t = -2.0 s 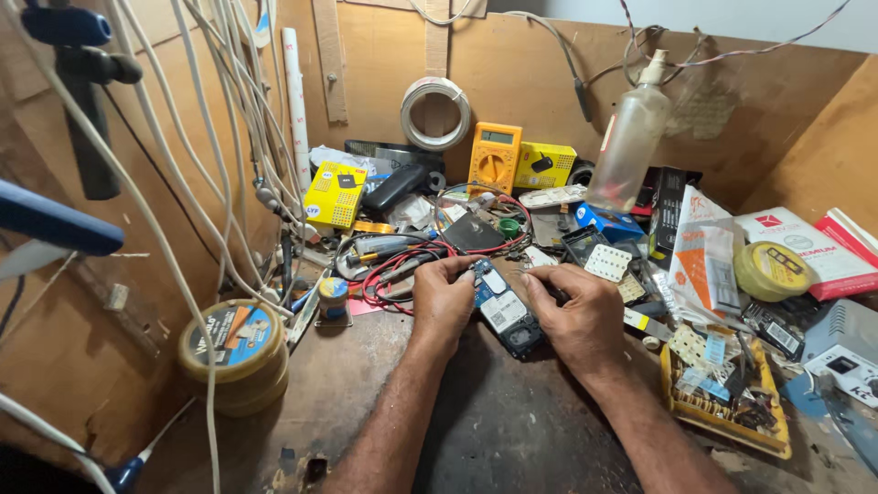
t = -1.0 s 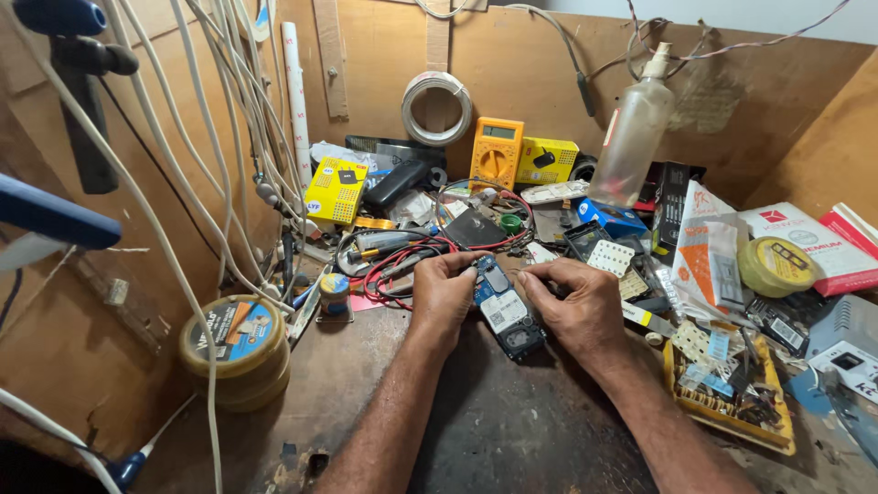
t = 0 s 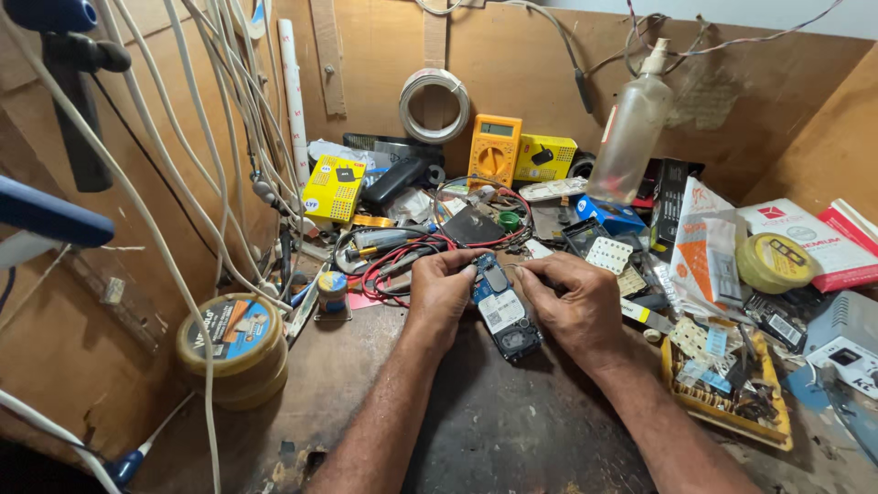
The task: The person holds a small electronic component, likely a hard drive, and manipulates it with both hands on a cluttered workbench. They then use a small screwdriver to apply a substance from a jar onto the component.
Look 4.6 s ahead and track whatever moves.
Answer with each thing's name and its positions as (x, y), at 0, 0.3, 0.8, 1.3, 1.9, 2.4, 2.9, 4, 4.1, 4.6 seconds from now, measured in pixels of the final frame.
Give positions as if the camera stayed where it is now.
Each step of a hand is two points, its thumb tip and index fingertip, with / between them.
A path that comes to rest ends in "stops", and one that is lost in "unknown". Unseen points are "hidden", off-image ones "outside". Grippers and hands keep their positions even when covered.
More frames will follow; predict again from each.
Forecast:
metal tweezers: (535, 277) (539, 276) (544, 282) stops
right hand: (521, 271)/(523, 264) (520, 271)/(522, 264) (526, 278)/(526, 271) (526, 281)/(521, 275) (527, 286)/(524, 280) (529, 286)/(526, 280) (529, 289)/(526, 283) (528, 289)/(525, 283) (527, 288)/(524, 280) (518, 287)/(516, 286)

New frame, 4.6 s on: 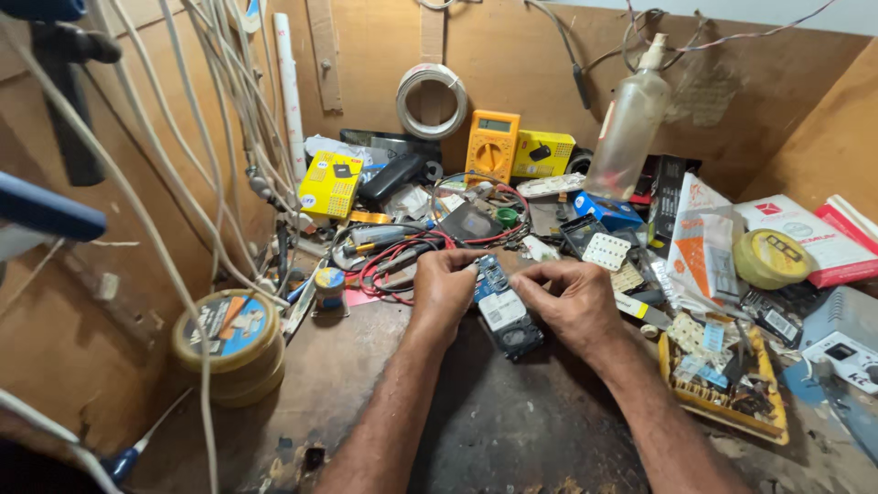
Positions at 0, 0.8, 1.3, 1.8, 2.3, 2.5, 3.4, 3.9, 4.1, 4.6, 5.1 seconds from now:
opened phone with blue circuit board: (502, 309) (502, 289) (508, 275) (565, 237) (552, 255) (538, 267) (508, 299) (563, 315) (562, 319) (540, 295) (526, 286)
metal tweezers: (542, 284) (553, 278) (557, 273) (620, 238) (598, 242) (584, 249) (540, 262) (547, 258) stops
left hand: (477, 269)/(492, 253) (466, 266)/(478, 246) (469, 260)/(470, 239) (499, 251)/(491, 224) (514, 290)/(508, 233) (485, 312)/(480, 258) (474, 335)/(438, 303) (463, 330)/(501, 291) (488, 334)/(514, 298) (503, 316)/(486, 279) (606, 323)/(615, 299)
right hand: (515, 284)/(513, 283) (517, 281)/(520, 277) (521, 291)/(514, 278) (582, 240)/(581, 241) (557, 247)/(553, 242) (539, 251)/(535, 246) (511, 277)/(527, 266) (519, 278)/(514, 258) (525, 270)/(520, 256) (612, 278)/(623, 284) (625, 341)/(633, 317)

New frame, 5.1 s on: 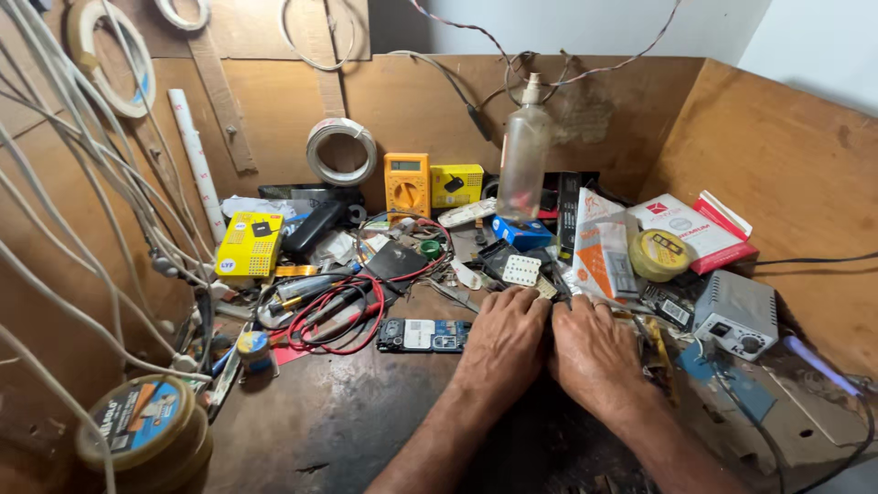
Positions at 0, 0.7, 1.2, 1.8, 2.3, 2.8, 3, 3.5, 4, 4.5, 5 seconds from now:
small blue screwdriver: hidden (557, 306) (562, 303) (630, 254) (444, 276) (430, 277) (432, 280) (429, 282) (437, 282) stops
amber jar with blue-labelled lid: (139, 424) (139, 424) (139, 424) (139, 424) (139, 424) (162, 401) (170, 394) (231, 362) (378, 248) (368, 242) (368, 242)
amber jar of flux paste: (162, 469) (162, 469) (162, 469) (162, 469) (162, 469) (162, 469) (162, 469) (162, 469) (162, 469) (162, 469) (190, 438)
red-labelled jar lid: hidden hidden hidden hidden hidden hidden hidden hidden (144, 443) (144, 443) (187, 419)
left hand: (540, 333)/(545, 309) (531, 315)/(530, 301) (551, 316)/(537, 302) (564, 312)/(538, 295) (324, 356)/(279, 332) (195, 437)/(189, 387) (164, 454)/(192, 378) (244, 400)/(208, 307) (377, 270)/(372, 235) (310, 377)/(262, 319) (209, 461)/(175, 382)
right hand: (562, 346)/(566, 321) (552, 333)/(576, 308) (583, 330)/(585, 324) (648, 246)/(665, 245) (455, 310)/(441, 291) (424, 291)/(410, 296) (424, 293)/(412, 297) (422, 297)/(411, 299) (425, 293)/(426, 291) stops

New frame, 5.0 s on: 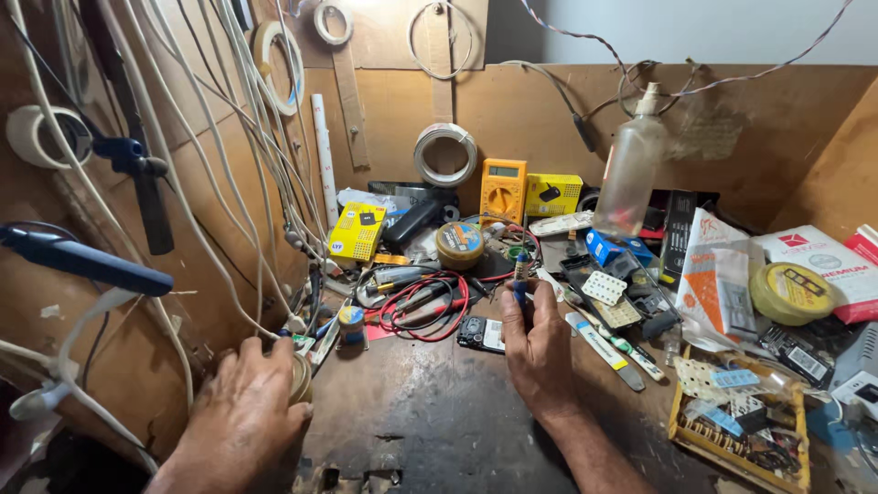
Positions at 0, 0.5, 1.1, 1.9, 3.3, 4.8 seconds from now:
small blue screwdriver: (520, 285) (536, 281) (538, 280) hidden (516, 241) (500, 303)
amber jar of flux paste: (292, 388) (436, 251) (452, 258) (482, 268) (422, 266) (463, 289)
red-labelled jar lid: (291, 373) (446, 245) (471, 255) (511, 268) (500, 248) (470, 238)
left hand: (301, 415)/(283, 342) (481, 265)/(435, 200) (485, 277)/(446, 220) (468, 265)/(468, 231) (396, 253)/(444, 268) (445, 268)/(485, 281)
right hand: (507, 294)/(513, 292) (520, 290)/(530, 284) (514, 275)/(536, 265) (500, 290)/(529, 250) (483, 274)/(520, 228) (490, 306)/(490, 286)

